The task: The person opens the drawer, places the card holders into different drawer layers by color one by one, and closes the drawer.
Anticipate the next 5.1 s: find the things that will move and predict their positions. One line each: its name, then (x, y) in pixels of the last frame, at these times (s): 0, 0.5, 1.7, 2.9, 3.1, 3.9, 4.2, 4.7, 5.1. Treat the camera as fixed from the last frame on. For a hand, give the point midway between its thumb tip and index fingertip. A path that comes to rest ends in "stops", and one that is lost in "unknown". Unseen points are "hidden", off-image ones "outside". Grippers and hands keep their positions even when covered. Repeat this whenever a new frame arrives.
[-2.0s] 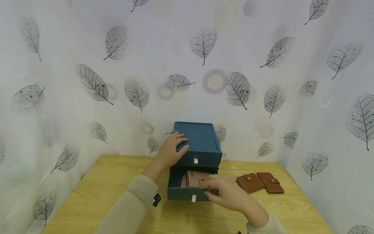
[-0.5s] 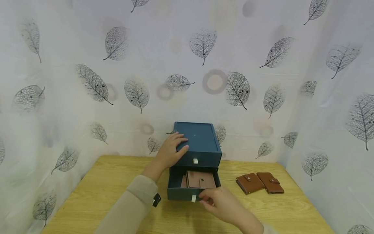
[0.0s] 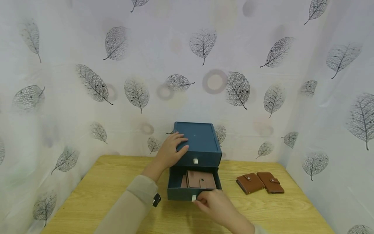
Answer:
blue drawer with white pull tab: (192, 190) (192, 189) (192, 183) (192, 175) stops
right hand: (193, 206) (192, 205) (193, 196) (192, 182) (192, 181) stops

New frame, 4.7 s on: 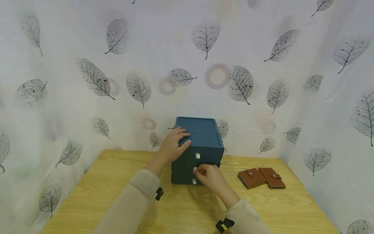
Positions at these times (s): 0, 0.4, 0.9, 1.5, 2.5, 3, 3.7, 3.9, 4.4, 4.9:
right hand: (194, 173) (194, 173) (196, 176) (196, 182) (195, 185) (194, 185) (196, 186) (196, 186) (195, 186) (194, 190)

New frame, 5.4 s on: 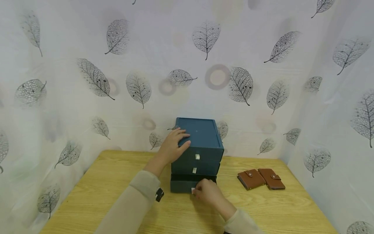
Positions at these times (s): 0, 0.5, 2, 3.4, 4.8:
blue drawer with white pull tab: (192, 185) (193, 187) (193, 193) stops
right hand: (194, 195) (194, 200) (194, 210) (198, 207) (221, 190)

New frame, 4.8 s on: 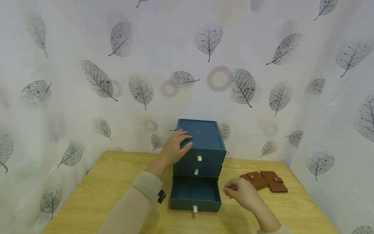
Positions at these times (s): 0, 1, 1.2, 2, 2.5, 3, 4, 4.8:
right hand: (223, 192) (237, 185) (239, 184) (245, 179) (248, 177) (248, 180) (247, 184) (249, 184)

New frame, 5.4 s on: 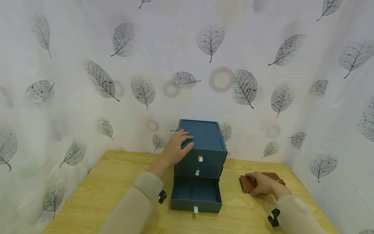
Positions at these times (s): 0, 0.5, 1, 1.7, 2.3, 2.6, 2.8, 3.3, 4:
brown leather card holder: (251, 183) (250, 184) (249, 187) (247, 191) (248, 188) (247, 186) (246, 184) (245, 181) (243, 178)
right hand: (247, 185) (247, 185) (246, 187) (245, 191) (244, 188) (243, 186) (243, 185) (241, 181) (239, 178)

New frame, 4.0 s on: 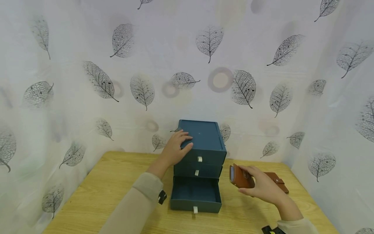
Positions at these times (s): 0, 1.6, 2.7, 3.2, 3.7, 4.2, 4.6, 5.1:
brown leather card holder: (242, 178) (220, 178) (210, 185) (206, 186) (203, 188) (202, 189) (201, 189) (197, 193)
right hand: (238, 178) (216, 178) (206, 186) (203, 187) (200, 188) (200, 190) (198, 190) (201, 183)

